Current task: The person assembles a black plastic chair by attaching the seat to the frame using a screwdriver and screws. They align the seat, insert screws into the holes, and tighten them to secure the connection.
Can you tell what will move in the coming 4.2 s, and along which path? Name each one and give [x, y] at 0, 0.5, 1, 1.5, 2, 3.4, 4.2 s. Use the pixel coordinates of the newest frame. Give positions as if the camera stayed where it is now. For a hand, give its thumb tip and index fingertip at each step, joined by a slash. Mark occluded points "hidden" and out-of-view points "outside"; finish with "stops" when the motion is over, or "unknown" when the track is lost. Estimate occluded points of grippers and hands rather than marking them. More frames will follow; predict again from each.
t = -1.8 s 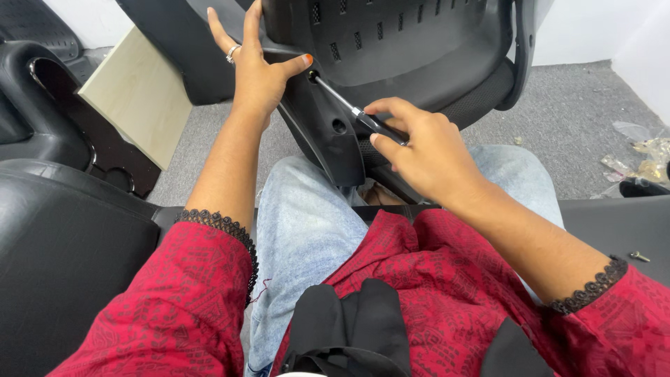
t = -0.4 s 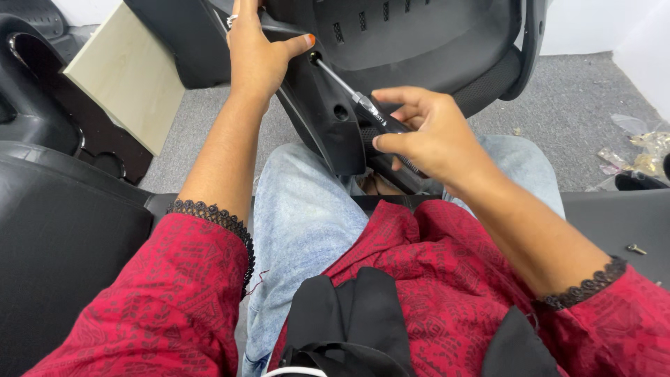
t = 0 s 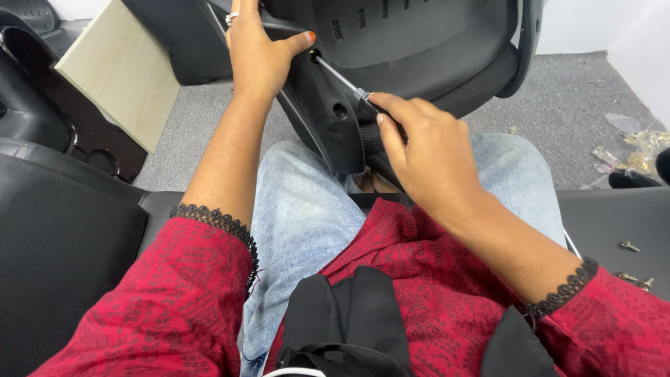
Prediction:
black-handled screwdriver: [365, 99] [376, 106] [379, 107] [381, 108] [381, 107] [375, 110] [368, 114]
right hand: [381, 115]/[375, 94] [390, 119]/[389, 115] [395, 110]/[387, 108] [387, 131]/[402, 108] [386, 128]/[391, 113] [400, 104]/[384, 110] [371, 134]/[378, 116]

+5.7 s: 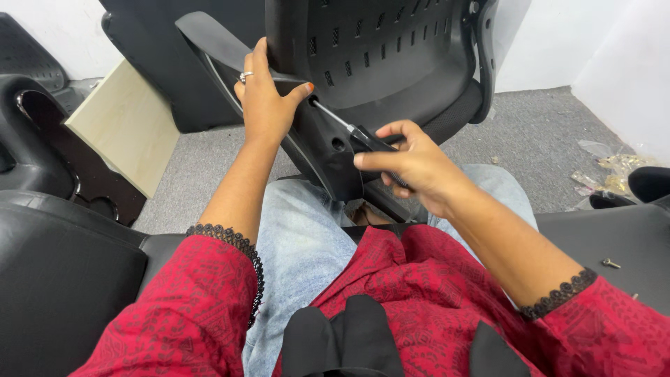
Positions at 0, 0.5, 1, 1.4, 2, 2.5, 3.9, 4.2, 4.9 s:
right hand: [370, 155]/[380, 138] [384, 136]/[371, 139] [377, 147]/[386, 134] [380, 144]/[377, 147] [375, 136]/[366, 149] [381, 149]/[388, 132] [374, 156]/[380, 134] [382, 139]/[369, 140] [368, 147]/[358, 144]

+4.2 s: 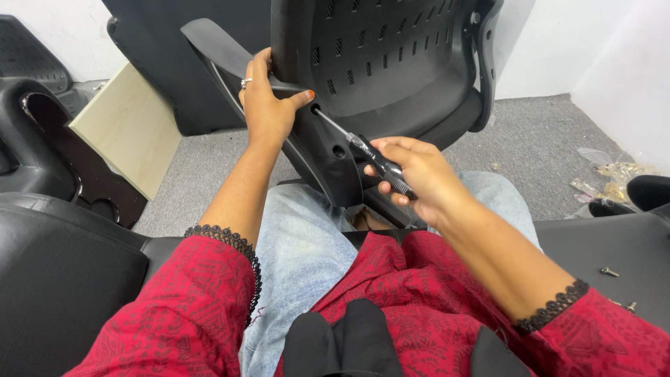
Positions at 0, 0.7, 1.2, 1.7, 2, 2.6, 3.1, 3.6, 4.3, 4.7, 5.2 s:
right hand: [383, 145]/[371, 146] [370, 153]/[360, 150] [373, 165]/[381, 151] [383, 148]/[375, 163] [370, 167]/[381, 157] [383, 143]/[371, 149] [378, 160]/[386, 140] [378, 139]/[362, 154] [369, 149]/[367, 137] [380, 138]/[374, 156] [378, 147]/[375, 159]

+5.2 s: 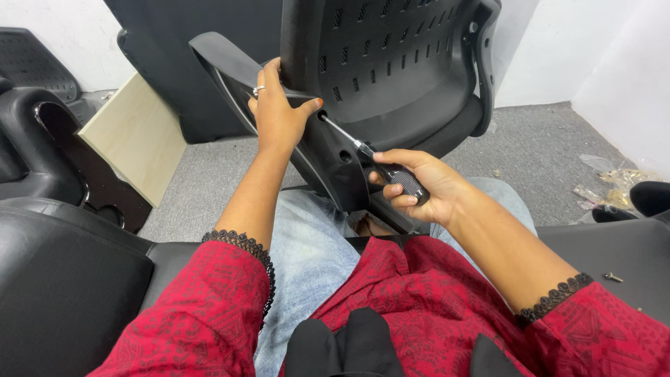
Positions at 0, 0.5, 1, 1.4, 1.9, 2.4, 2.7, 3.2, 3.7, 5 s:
black-handled screwdriver: [371, 155] [370, 145] [366, 159] [364, 165] [376, 150] [377, 142] [373, 143] [366, 158] [363, 165] [362, 154]
right hand: [382, 156]/[379, 167] [374, 161]/[380, 141] [378, 155]/[364, 168] [378, 158]/[357, 172] [380, 167]/[366, 162] [392, 158]/[397, 137] [381, 160]/[380, 142] [368, 176]/[367, 149] [383, 155]/[369, 162] [366, 164]/[368, 144]

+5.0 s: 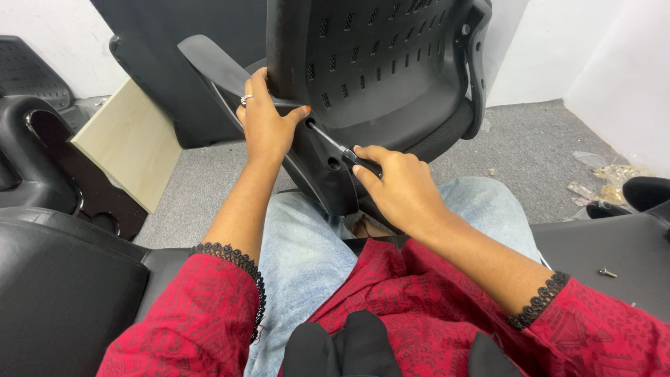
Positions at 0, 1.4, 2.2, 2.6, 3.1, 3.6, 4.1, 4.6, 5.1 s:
left hand: [308, 114]/[272, 71] [301, 97]/[270, 71] [298, 85]/[268, 73] [308, 114]/[261, 64] [303, 135]/[261, 66] [304, 135]/[260, 64] [306, 134]/[262, 64] stops
right hand: [357, 167]/[359, 147] [359, 192]/[359, 166] [363, 196]/[367, 160] [367, 166]/[366, 143] [362, 163]/[364, 143] [371, 149]/[363, 164] [369, 165]/[377, 155] [370, 150]/[360, 167] [373, 178]/[373, 148]

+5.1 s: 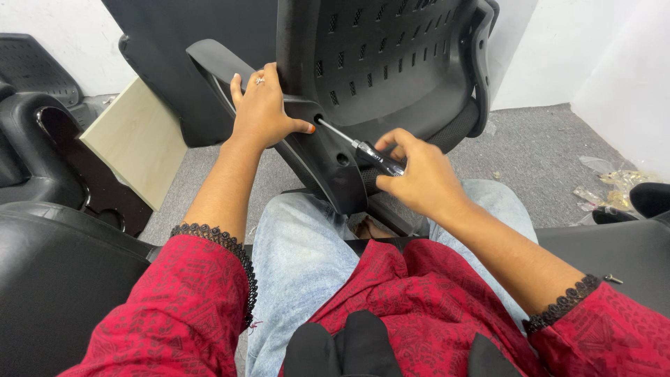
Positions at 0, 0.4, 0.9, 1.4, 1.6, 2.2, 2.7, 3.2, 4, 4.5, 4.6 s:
black-handled screwdriver: [367, 152] [364, 144] [362, 152] [366, 153] [366, 154] [371, 155] [366, 145] [367, 157] [377, 166] [420, 176] [430, 179]
left hand: [315, 135]/[274, 67] [314, 136]/[272, 67] [313, 135]/[273, 68] [314, 136]/[273, 69] [314, 136]/[273, 69] [315, 135]/[276, 69] [314, 136]/[273, 68] [314, 136]/[272, 69] [316, 131]/[274, 61] [363, 143]/[347, 90] [382, 149]/[377, 98]
right hand: [379, 178]/[379, 148] [367, 152]/[368, 129] [366, 159]/[364, 149] [378, 147]/[369, 155] [382, 148]/[376, 162] [380, 178]/[378, 153] [371, 161]/[372, 140] [381, 154]/[372, 157] [392, 165]/[384, 176] [437, 183]/[433, 187] [451, 181]/[442, 192]

